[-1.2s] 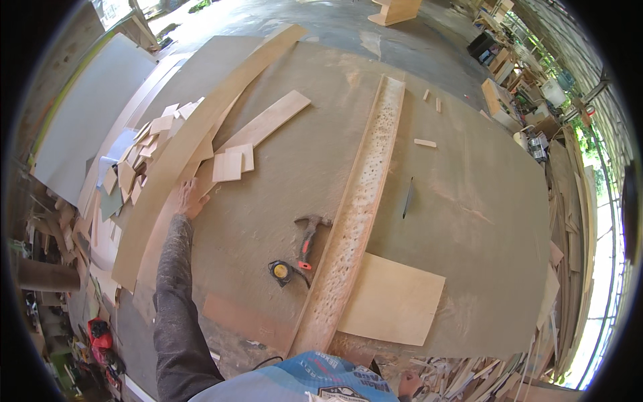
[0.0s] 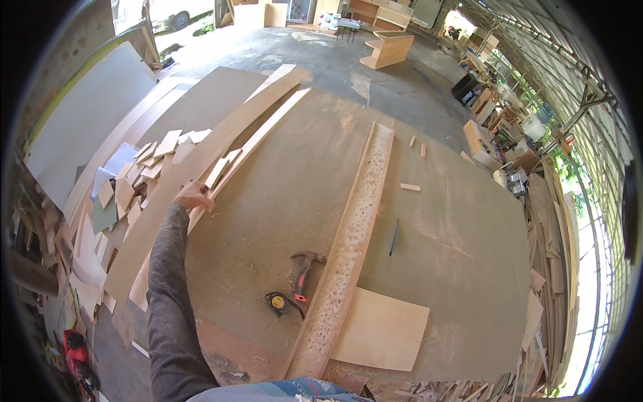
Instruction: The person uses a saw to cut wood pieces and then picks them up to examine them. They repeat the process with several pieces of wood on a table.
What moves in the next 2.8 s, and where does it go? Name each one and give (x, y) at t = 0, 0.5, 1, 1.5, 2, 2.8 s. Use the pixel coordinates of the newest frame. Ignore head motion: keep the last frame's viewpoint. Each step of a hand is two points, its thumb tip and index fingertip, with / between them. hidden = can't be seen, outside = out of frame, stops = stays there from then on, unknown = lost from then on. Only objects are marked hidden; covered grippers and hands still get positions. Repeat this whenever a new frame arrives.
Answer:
light wooden plank: (209, 193) (215, 173) (358, 249) (393, 270) (411, 302) (440, 300)
long thin plywood strip: (196, 164) (211, 172) stops
left hand: (207, 208)/(203, 202) (218, 172)/(221, 170) (354, 233)/(354, 226) (375, 283)/(379, 267) (413, 311)/(409, 310) (374, 366)/(384, 336)
right hand: (388, 391)/(389, 392) (408, 391)/(411, 389) (400, 339)/(415, 320) (451, 353)/(450, 350) (439, 356)/(453, 334) (437, 317)/(442, 293)

